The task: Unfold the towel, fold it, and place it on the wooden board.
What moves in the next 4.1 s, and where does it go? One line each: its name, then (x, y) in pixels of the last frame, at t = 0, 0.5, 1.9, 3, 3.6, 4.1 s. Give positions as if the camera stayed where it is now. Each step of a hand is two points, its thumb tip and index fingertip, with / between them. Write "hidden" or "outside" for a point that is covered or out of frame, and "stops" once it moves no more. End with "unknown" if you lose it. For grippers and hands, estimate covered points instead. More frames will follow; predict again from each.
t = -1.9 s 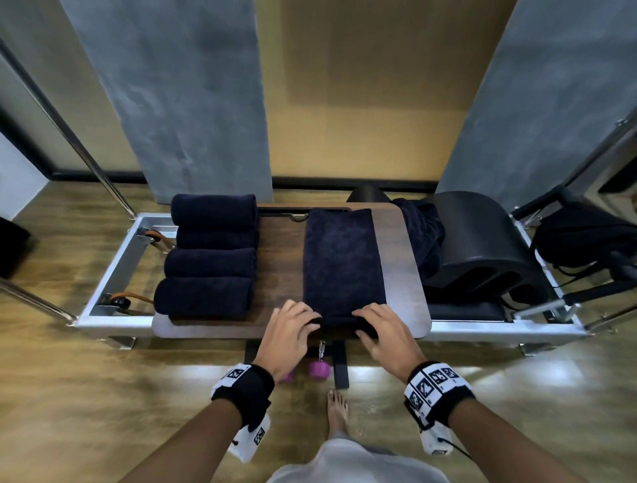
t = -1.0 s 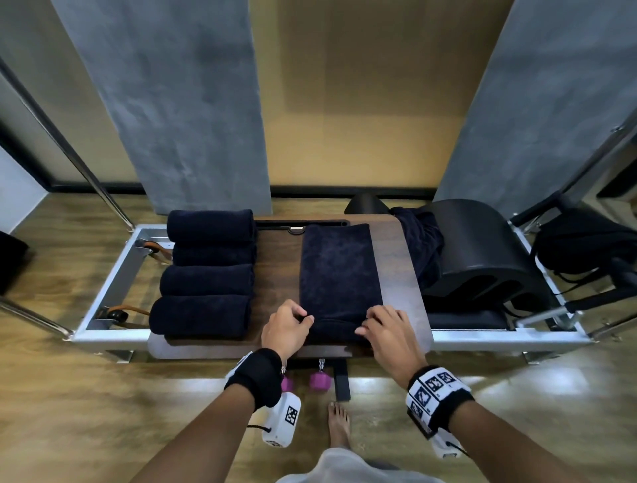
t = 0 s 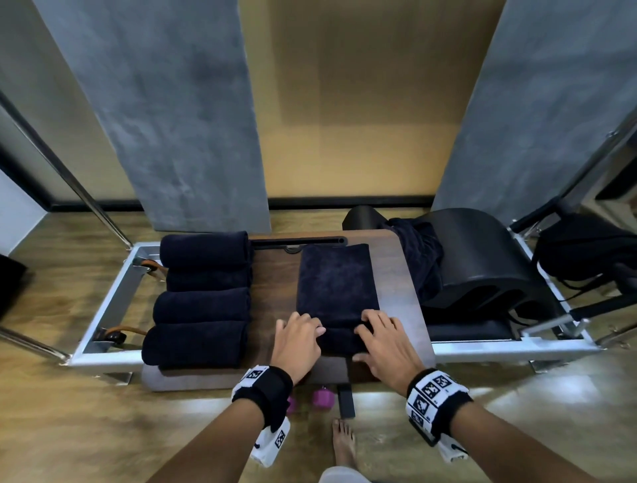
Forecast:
dark navy towel: (337, 301) (335, 300) (342, 298) (350, 289) (281, 288) (238, 286)
left hand: (316, 327)/(322, 330) (322, 337)/(316, 322) (321, 268)/(312, 274) (323, 241)/(319, 254) (216, 244)/(214, 244) (153, 247)/(157, 262)
right hand: (353, 362)/(362, 342) (366, 330)/(347, 312) (369, 287)/(372, 284) (383, 247)/(387, 266) (287, 239)/(283, 253) (227, 269)/(246, 254)

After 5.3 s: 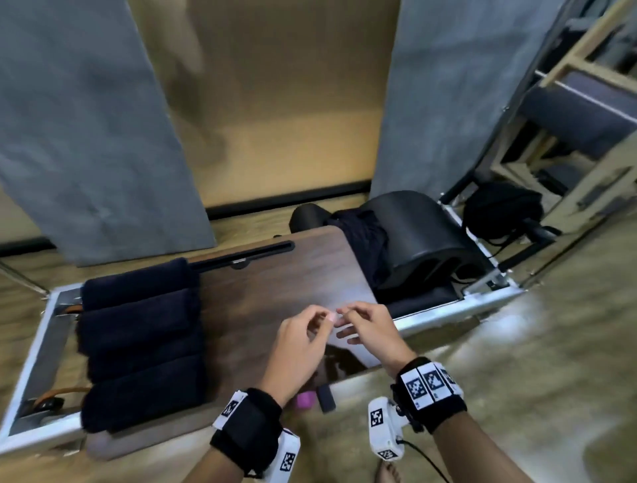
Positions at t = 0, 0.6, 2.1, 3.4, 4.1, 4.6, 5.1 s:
dark navy towel with white logo: (364, 244) (364, 244) (380, 207) (516, 320) (496, 479) outside outside
left hand: (331, 315)/(334, 321) (457, 289)/(461, 295) (382, 210)/(385, 214) (507, 278)/(517, 252) (490, 479)/(437, 412) outside outside
right hand: (346, 311)/(339, 316) (465, 296)/(456, 302) (402, 221)/(395, 217) (507, 273)/(513, 266) (471, 406)/(470, 409) outside outside/(469, 467)

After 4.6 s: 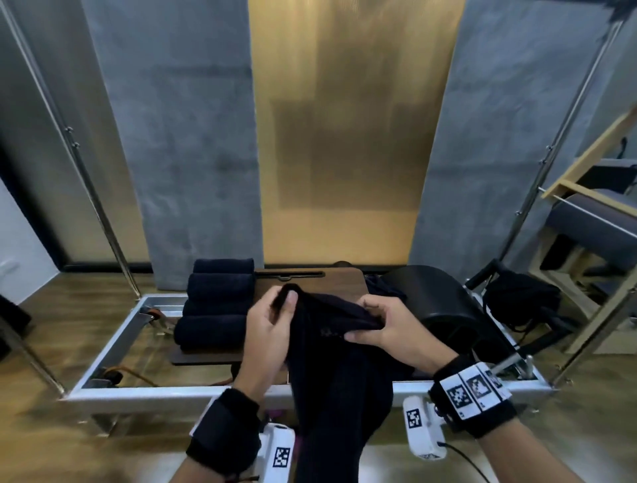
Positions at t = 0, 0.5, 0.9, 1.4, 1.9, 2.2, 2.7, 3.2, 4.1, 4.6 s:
dark navy towel with white logo: (336, 378) (320, 374) (327, 366) (315, 365) (316, 318) (322, 294) (319, 310) (318, 315) (319, 321) (317, 310)
left hand: (293, 292)/(302, 296) (284, 311)/(265, 295) (242, 299)/(243, 290) (236, 300)/(241, 289) (267, 260)/(259, 258) (268, 246)/(269, 248) (274, 269)/(275, 270) (289, 295)/(292, 296) (279, 324)/(279, 326) (300, 270)/(301, 267)
right hand: (344, 336)/(356, 328) (364, 319)/(374, 311) (391, 309)/(397, 302) (399, 281)/(397, 286) (388, 257)/(388, 265) (370, 251)/(369, 259) (355, 269)/(354, 274) (352, 291)/(351, 288) (366, 325)/(371, 329) (329, 268)/(331, 270)

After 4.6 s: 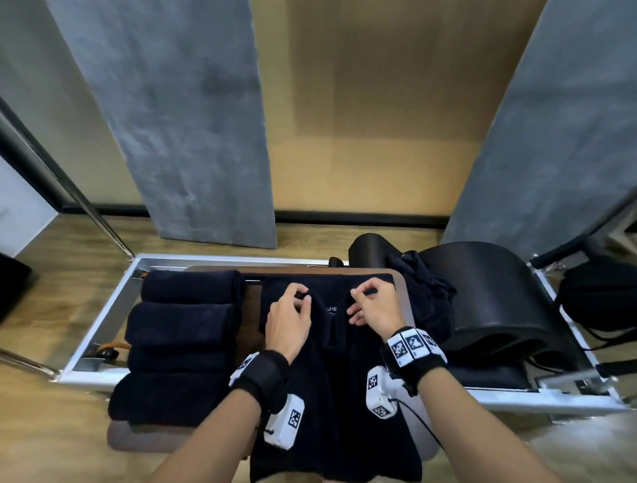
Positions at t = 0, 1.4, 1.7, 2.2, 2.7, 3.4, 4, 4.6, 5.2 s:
dark navy towel with white logo: (333, 368) (334, 364) (334, 370) (341, 350) (335, 320) (334, 322) (342, 286) (343, 393) (330, 298)
left hand: (309, 298)/(309, 291) (297, 461)/(285, 437) (270, 450)/(276, 447) (268, 340)/(275, 337) (272, 270)/(272, 274) (280, 276)/(278, 278) (241, 252)/(241, 258) (189, 278)/(176, 291) (212, 299)/(214, 308)
right hand: (355, 292)/(358, 296) (390, 439)/(391, 417) (386, 465)/(391, 429) (432, 354)/(424, 349) (394, 270)/(393, 270) (391, 281)/(395, 282) (452, 253)/(449, 255) (503, 278)/(498, 291) (448, 308)/(440, 309)

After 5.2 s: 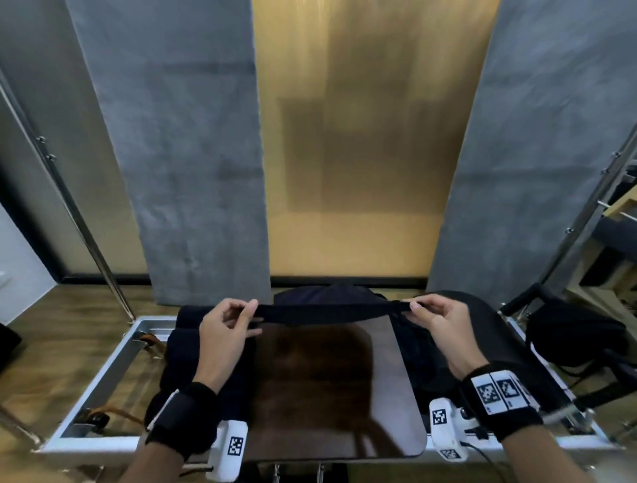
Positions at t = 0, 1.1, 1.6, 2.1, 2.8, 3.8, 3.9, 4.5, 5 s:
dark navy towel with white logo: (331, 307) (337, 377) (337, 375) (336, 373) (337, 377) (332, 387) (331, 390) (338, 376) (343, 369)
left hand: (251, 303)/(251, 311) (332, 361)/(329, 338) (331, 374)/(337, 330) (331, 375)/(338, 331) (336, 371)/(334, 330) (261, 462)/(290, 422) (263, 454)/(284, 431) (286, 343)/(285, 343) (324, 337)/(322, 341)
right hand: (412, 306)/(406, 305) (377, 333)/(369, 329) (382, 326)/(379, 326) (373, 320)/(380, 328) (388, 318)/(388, 323) (409, 469)/(368, 424) (407, 463)/(373, 436) (393, 356)/(391, 351) (380, 337)/(374, 334)

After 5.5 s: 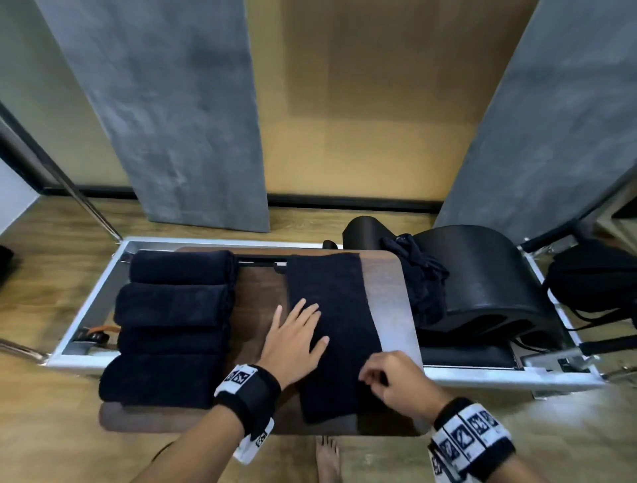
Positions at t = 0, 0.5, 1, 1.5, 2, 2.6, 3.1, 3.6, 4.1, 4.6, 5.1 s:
dark navy towel with white logo: (336, 334) (330, 346) (322, 351) (318, 355) (318, 349) (320, 348) (318, 339) (322, 339) (321, 336) (322, 329) (322, 316)
left hand: (326, 338)/(318, 313) (301, 445)/(310, 391) (281, 417)/(290, 418) (311, 435)/(305, 412) (303, 389)/(302, 397) (310, 412)/(305, 395) (296, 378)/(299, 381) (305, 375)/(306, 362) (311, 362)/(306, 342) (296, 335)/(303, 333) (304, 303)/(298, 283)
right hand: (375, 386)/(358, 385) (343, 453)/(337, 407) (336, 454)/(332, 417) (353, 414)/(335, 408) (330, 420)/(322, 407) (333, 388)/(324, 386) (341, 400)/(330, 386) (339, 372)/(333, 357) (337, 358)/(333, 354) (321, 361)/(329, 332) (339, 308)/(336, 305)

